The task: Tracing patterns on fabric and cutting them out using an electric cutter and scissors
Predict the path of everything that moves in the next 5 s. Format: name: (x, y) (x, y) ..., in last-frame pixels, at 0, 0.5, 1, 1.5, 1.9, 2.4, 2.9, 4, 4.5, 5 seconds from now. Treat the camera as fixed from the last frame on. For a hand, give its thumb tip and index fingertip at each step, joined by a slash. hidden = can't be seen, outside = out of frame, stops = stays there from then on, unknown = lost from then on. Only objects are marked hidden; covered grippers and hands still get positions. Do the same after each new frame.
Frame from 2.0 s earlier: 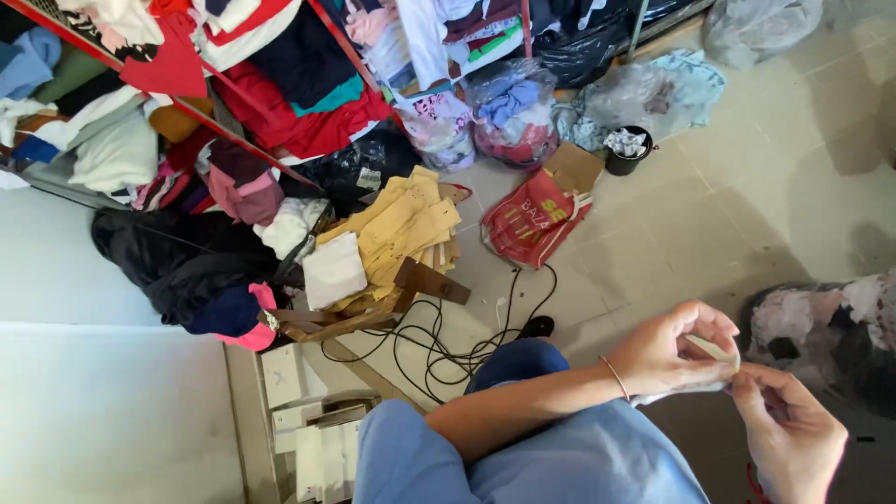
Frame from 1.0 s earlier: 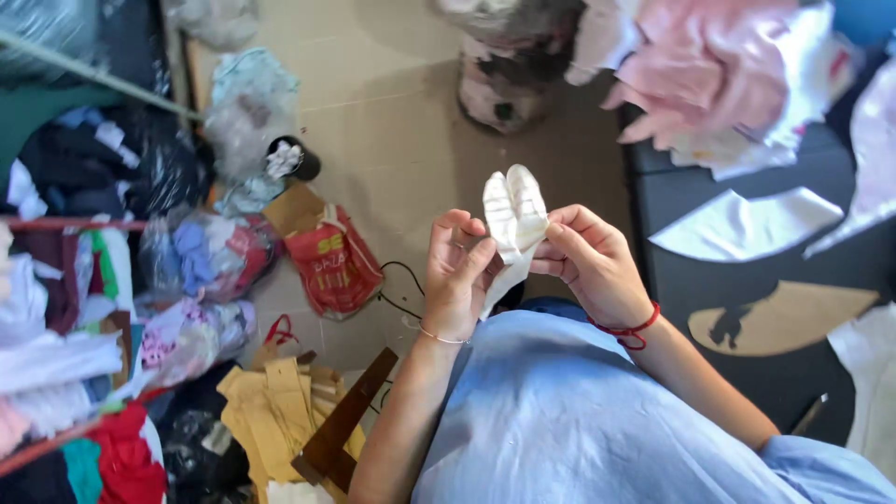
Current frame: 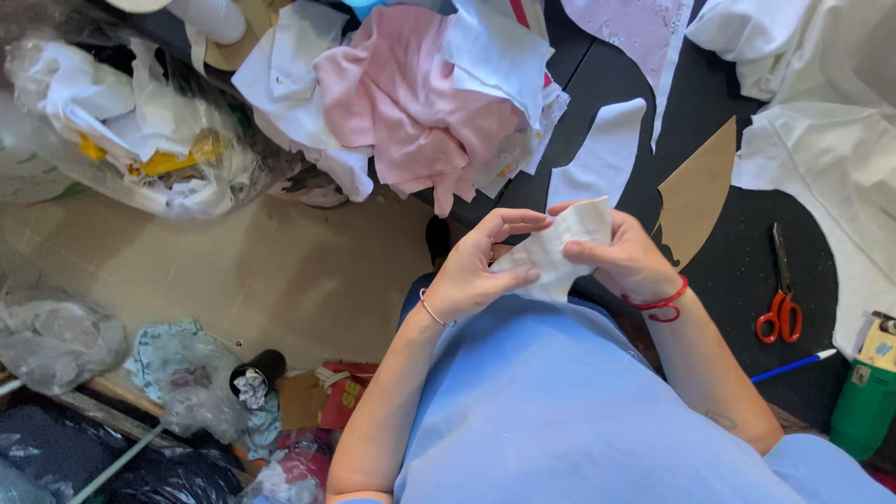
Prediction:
small off-white fabric scrap: (560, 252) (651, 55) (587, 106) stops
folded white fabric piece: (497, 56) (497, 56) (497, 56) (497, 56) (490, 60) (625, 37) (619, 34) (625, 57) stops
plain pink fabric: (413, 105) (413, 105) (413, 105) (413, 105) (413, 105) (412, 99) (378, 130) (400, 123) (403, 121) (376, 113)
curved brown cardboard pattern: (696, 193) (696, 193) (696, 193) (696, 193) (696, 193) (696, 193) hidden (827, 296) (727, 195) (752, 130)
lilac bunny-print fabric: (633, 31) (633, 31) outside outside outside stops
left hand: (542, 271)/(543, 210) (481, 146)/(485, 124) (491, 137)/(492, 60) (489, 135)/(486, 52) (471, 94)/(459, 29) (487, 132)/(468, 40) (355, 87)/(367, 81) (412, 118)/(419, 124) (448, 128)/(453, 137) (384, 158)/(389, 170)
right hand: (566, 248)/(555, 209) (699, 12)/(748, 13) (627, 12)/outside outside (488, 62)/(502, 11) outside (584, 54)/(593, 19) (814, 272)/(811, 286) (693, 184)/(702, 159) (636, 118)/(646, 92)

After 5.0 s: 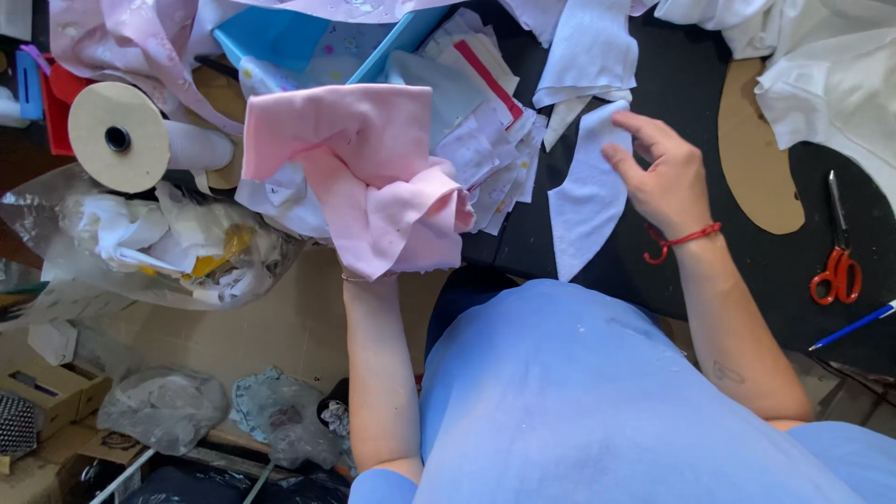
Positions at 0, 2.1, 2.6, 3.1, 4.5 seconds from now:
plain pink fabric: (367, 171) (769, 199) (701, 221) (760, 285) (842, 223)
left hand: (378, 231)/(386, 239) (371, 237)/(349, 237) (600, 287)/(590, 183) (651, 273)/(678, 212) outside
right hand: (606, 147)/(611, 116) (656, 188)/(660, 172) unknown

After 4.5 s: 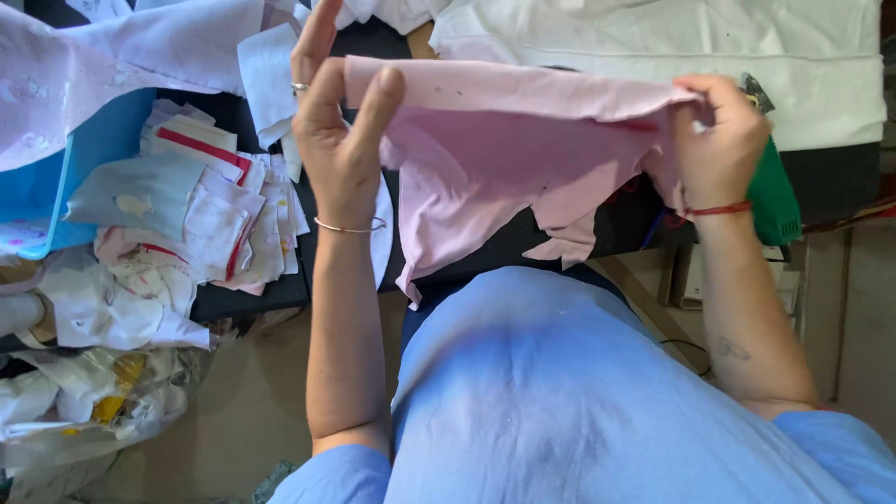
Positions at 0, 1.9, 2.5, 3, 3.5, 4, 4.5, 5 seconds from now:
plain pink fabric: (511, 147) (564, 134) (526, 180) (545, 150) (546, 151) (546, 142) (527, 133) (527, 133)
left hand: (394, 73)/(395, 92) (320, 244)/(309, 177) (408, 288)/(387, 276) (394, 149)/(408, 147) (410, 138)/(410, 123) (451, 145)/(415, 92) (453, 198)/(416, 159) (410, 199)/(385, 189)
right hand: (684, 97)/(674, 83) (866, 247)/(853, 205) (716, 292)/(691, 250) (724, 180)/(728, 191) (737, 189)/(748, 177) (712, 198)/(761, 164) (504, 181)/(517, 175) (507, 178)/(514, 168)

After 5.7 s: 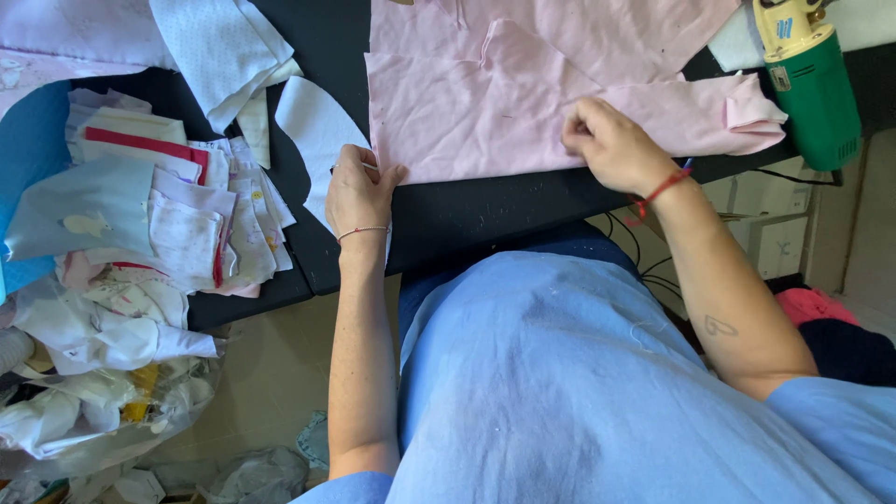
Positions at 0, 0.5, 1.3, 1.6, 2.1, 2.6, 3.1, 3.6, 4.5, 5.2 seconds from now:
plain pink fabric: (539, 84) (603, 53) (626, 36) (568, 51) stops
curved brown cardboard pattern: outside outside (463, 49) (227, 123) (403, 225) (509, 133) (484, 128) (484, 124) (482, 123) (477, 131)
blue and white pen: (687, 164) (687, 164) (687, 164) (687, 164) (687, 164) (687, 164) (687, 164) (687, 164) (687, 164) (692, 184)
curved white fabric cutout: (316, 140) (316, 140) (316, 140) (316, 140) (316, 140) (316, 140) (319, 152) (309, 178) stops
left hand: (400, 170)/(372, 168) (468, 73)/(472, 60) (455, 48)/(403, 27) (256, 162)/(240, 163) (351, 150)/(319, 128) (452, 144)/(443, 97) (381, 221)/(361, 168) (379, 184)/(382, 167) (460, 175)/(476, 157) (482, 154)/(483, 158)
right hand: (570, 138)/(574, 146) (578, 31)/(566, 34) (628, 50)/(616, 30) (436, 217)/(418, 157) (499, 156)/(474, 123) (593, 121)/(586, 87) (554, 107)/(541, 78) (592, 102)/(606, 62) (584, 109)/(593, 85) (654, 99)/(668, 96)

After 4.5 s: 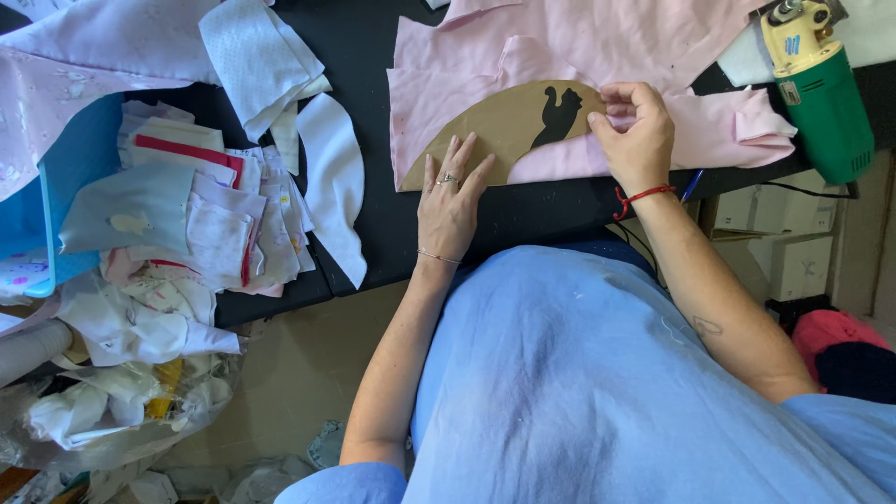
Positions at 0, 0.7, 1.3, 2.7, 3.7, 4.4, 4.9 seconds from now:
blue and white pen: (692, 185) (699, 196) (705, 205) (500, 101) (626, 153) (502, 224) (648, 111)
green electric rotary cutter: (818, 92) (818, 92) (818, 92) (818, 92) (818, 92) (818, 92) (815, 64)
left hand: (474, 178)/(490, 160) (495, 158)/(497, 162) (534, 178)/(549, 141) (488, 225)/(492, 160) (551, 135)/(582, 120) (543, 132)/(575, 115) (487, 158)/(501, 139)
right hand: (595, 117)/(603, 94) (663, 106)/(676, 104) (708, 248)/(725, 257) (472, 114)/(472, 101) (609, 132)/(618, 129) (500, 207)/(505, 203) (810, 106)/(841, 91)

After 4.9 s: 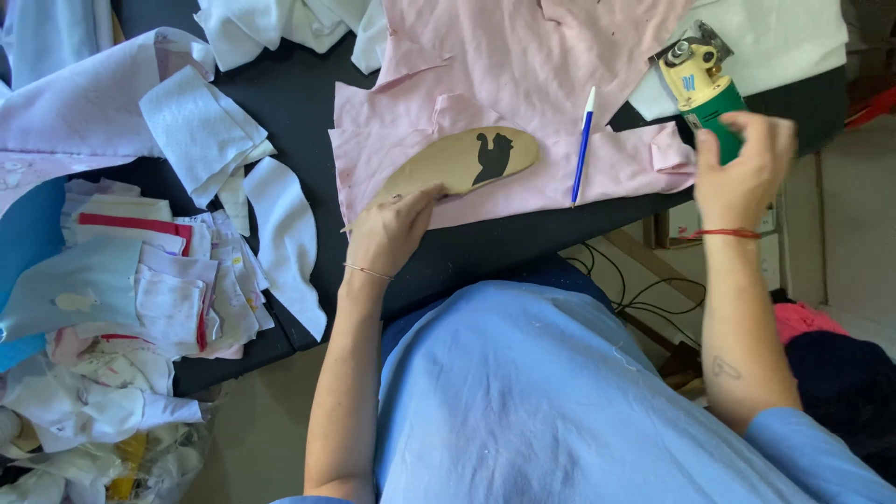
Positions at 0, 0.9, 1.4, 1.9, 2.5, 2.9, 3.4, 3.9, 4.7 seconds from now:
curved brown cardboard pattern: (451, 165) (296, 159) stops
green electric rotary cutter: (707, 98) (577, 298) (469, 307) (457, 290) (440, 254) (457, 230) (493, 223) (556, 227) (595, 215)
left hand: (426, 205)/(437, 187) (404, 221)/(418, 217) (399, 216)/(416, 220) (398, 211)/(414, 219) (399, 211)/(408, 215) (398, 210)/(406, 214) (398, 211)/(405, 214) (394, 207)/(400, 218) (508, 184)/(519, 168)
right hand: (705, 135)/(725, 122) (554, 303)/(557, 291) (425, 307)/(478, 296) (415, 280)/(458, 280) (404, 211)/(423, 240) (431, 177)/(436, 210) (457, 176)/(467, 205) (527, 210)/(538, 224) (558, 212)/(595, 201)

